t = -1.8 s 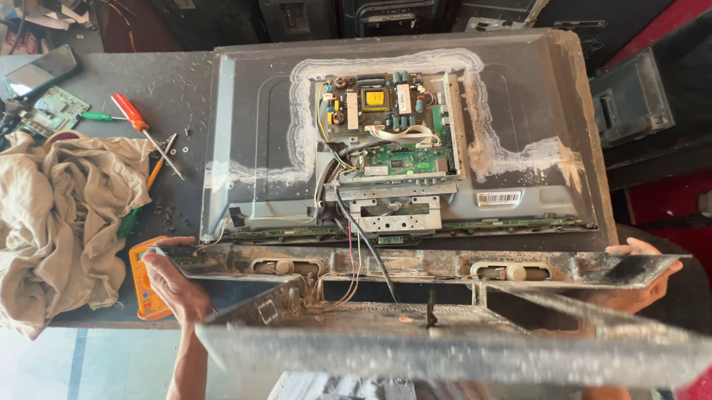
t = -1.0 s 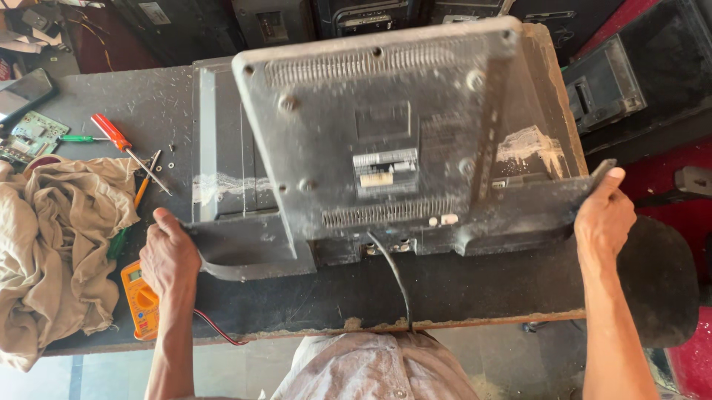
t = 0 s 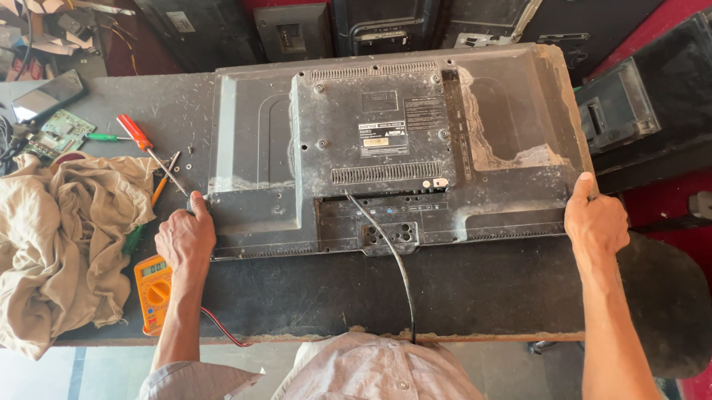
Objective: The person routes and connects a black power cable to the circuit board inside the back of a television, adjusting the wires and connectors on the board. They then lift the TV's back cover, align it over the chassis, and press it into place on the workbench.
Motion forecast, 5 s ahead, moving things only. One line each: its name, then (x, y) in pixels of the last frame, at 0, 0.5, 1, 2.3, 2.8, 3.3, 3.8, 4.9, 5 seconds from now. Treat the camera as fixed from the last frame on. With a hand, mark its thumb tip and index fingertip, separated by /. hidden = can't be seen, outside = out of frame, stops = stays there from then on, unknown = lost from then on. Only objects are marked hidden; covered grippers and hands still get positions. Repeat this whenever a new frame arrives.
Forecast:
dusty black TV back cover: (384, 156) (379, 154) (377, 153) (430, 279) (431, 335) (425, 340) (428, 351) (412, 192) (404, 175)
thin red and white wire bundle: (356, 271) (356, 271) (356, 271) (356, 271) (356, 271) (365, 299) (348, 321) hidden hidden
left hand: (197, 190)/(195, 222) (211, 189)/(180, 192) (321, 141)/(299, 156) (306, 317)/(280, 268) (298, 284)/(311, 274) (334, 290)/(378, 264) (338, 291)/(345, 285) (251, 228)/(244, 190) (275, 226)/(259, 187)
right hand: (585, 163)/(584, 199) (574, 163)/(592, 170) (414, 185)/(458, 121) (485, 283)/(577, 260) (548, 298)/(502, 321) (550, 315)/(490, 331) (528, 340)/(498, 333) (468, 232)/(521, 168) (458, 218)/(506, 150)

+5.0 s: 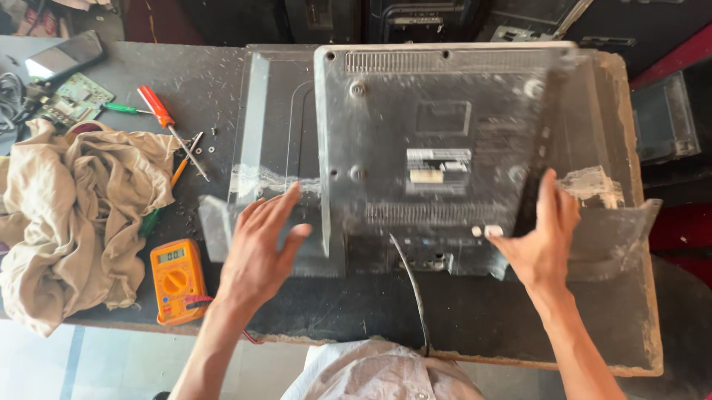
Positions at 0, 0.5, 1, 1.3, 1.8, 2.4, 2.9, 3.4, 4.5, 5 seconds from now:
dusty black TV back cover: (436, 183) (411, 154) (410, 148) (411, 145) (412, 137) (423, 155) (453, 226) (416, 318) (437, 352) (437, 351)
thin red and white wire bundle: hidden hidden hidden hidden hidden hidden hidden (373, 291) (350, 318) (337, 309)
left hand: (305, 227)/(291, 184) (346, 199)/(312, 156) (343, 180)/(314, 140) (344, 172)/(316, 131) (343, 158)/(318, 120) (342, 196)/(299, 124) (335, 269)/(296, 211) (308, 344)/(300, 309) (320, 299)/(351, 312) (319, 298)/(324, 288)
right hand: (487, 233)/(552, 172) (449, 194)/(506, 135) (451, 185)/(485, 164) (453, 180)/(490, 158) (454, 167)/(492, 146) (468, 191)/(539, 143) (490, 280)/(601, 252) (586, 345)/(643, 329) (567, 356)/(558, 339) (569, 354)/(574, 331)

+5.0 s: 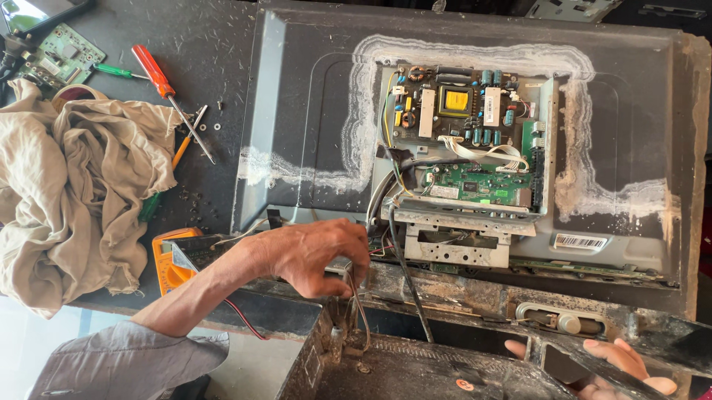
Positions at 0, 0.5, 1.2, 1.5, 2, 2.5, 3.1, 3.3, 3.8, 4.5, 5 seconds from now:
dusty black TV back cover: (456, 353) (468, 346) (464, 339) (458, 344) (450, 345) (451, 344) (434, 344) stops
perforated metal bracket strip: (465, 222) (465, 222) (465, 222) (465, 222) (465, 222) (465, 222) (457, 222) (453, 225) (450, 226) (448, 225) (448, 221)
thin red and white wire bundle: (360, 306) (362, 297) (373, 269) (372, 271) (373, 273) (375, 274) (392, 268) stops
left hand: (344, 295)/(349, 286) (370, 276)/(345, 266) (391, 218)/(417, 192) (380, 223)/(424, 205) (417, 213)/(417, 209) (412, 210)/(414, 205) (356, 218)/(374, 200) (365, 233)/(365, 211) (365, 226)/(362, 216) (365, 222)/(360, 214) (367, 217)/(358, 209)
right hand: (579, 358)/(587, 337) (610, 334)/(612, 306) (601, 344)/(606, 323) (606, 358)/(625, 344) (590, 362)/(615, 343) (575, 365)/(626, 348) (605, 383)/(600, 328) (590, 329)/(596, 284) (524, 241)/(522, 228) (521, 239)/(522, 226) (519, 230)/(525, 223)

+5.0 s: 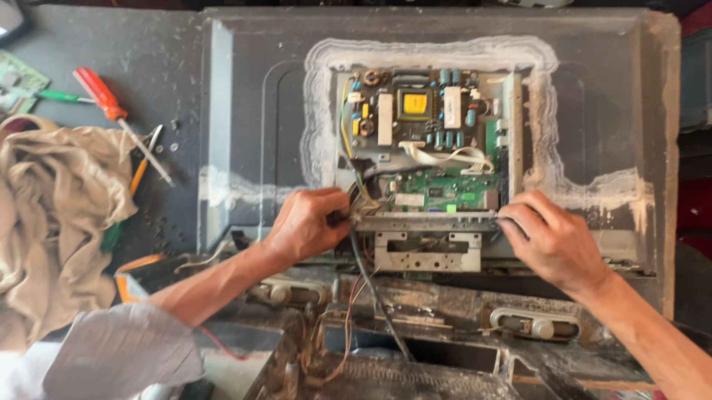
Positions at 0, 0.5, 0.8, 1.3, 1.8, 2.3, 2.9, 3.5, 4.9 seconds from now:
left hand: (347, 223)/(337, 216) (352, 222)/(351, 201) (369, 238)/(352, 190) (348, 235)/(351, 204) (348, 235)/(353, 208) (365, 227)/(349, 209) (367, 215)/(343, 208) (367, 213)/(340, 206) (344, 229)/(351, 198)
right hand: (500, 226)/(505, 218) (495, 218)/(502, 208) (496, 219)/(501, 208) (491, 227)/(493, 205) (482, 230)/(477, 213) (480, 225)/(456, 206) (466, 227)/(448, 200) (464, 225)/(465, 173) (471, 217)/(466, 195)

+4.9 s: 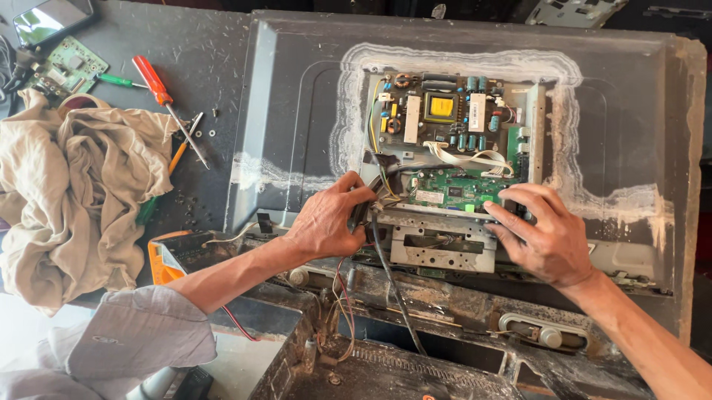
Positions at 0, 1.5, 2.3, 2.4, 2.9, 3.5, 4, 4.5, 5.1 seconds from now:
left hand: (364, 229)/(372, 200) (376, 221)/(372, 210) (385, 215)/(360, 209) (383, 214)/(361, 206) (375, 219)/(355, 211) (372, 217)/(351, 212) (374, 217)/(364, 202) (359, 218)/(413, 203) (358, 225)/(352, 209)
right hand: (489, 227)/(485, 205) (494, 228)/(497, 220) (481, 231)/(481, 217) (489, 236)/(491, 217) (518, 233)/(526, 227) (509, 225)/(521, 217) (510, 225)/(520, 215) (513, 225)/(518, 213) (500, 233)/(510, 215)

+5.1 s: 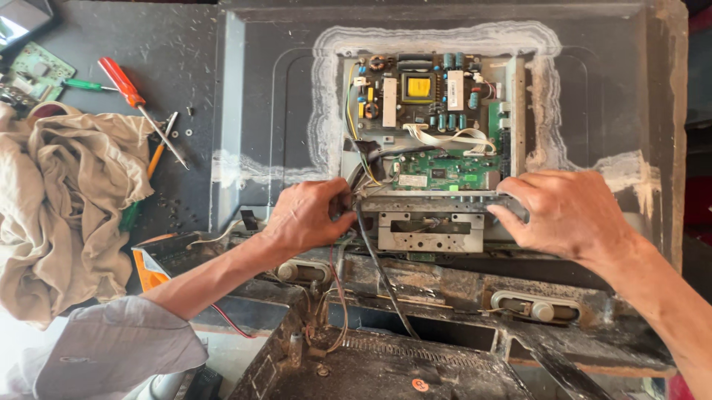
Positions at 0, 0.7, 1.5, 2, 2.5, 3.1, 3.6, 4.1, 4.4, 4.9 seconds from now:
perforated metal bracket strip: (429, 203) (392, 203) stops
thin red and white wire bundle: (336, 276) (314, 265) (331, 258) (332, 257) (329, 256) (342, 260) (350, 256) (346, 276) (289, 266) (330, 245)
left hand: (348, 216)/(342, 200) (340, 205)/(343, 198) (335, 206)/(345, 193) (337, 203)/(344, 193) (336, 206)/(344, 194) (336, 199)/(346, 189) (335, 201)/(345, 188) (357, 253)/(360, 238) (259, 194)/(266, 190) (300, 161)/(278, 159)
right hand: (490, 213)/(499, 194) (392, 264)/(370, 213) (416, 184)/(411, 174) (413, 180)/(415, 179) (412, 178)/(414, 178) (422, 174)/(418, 169) (486, 193)/(458, 203) (386, 233)/(374, 230) (403, 220)/(390, 199) (375, 246)/(369, 221)

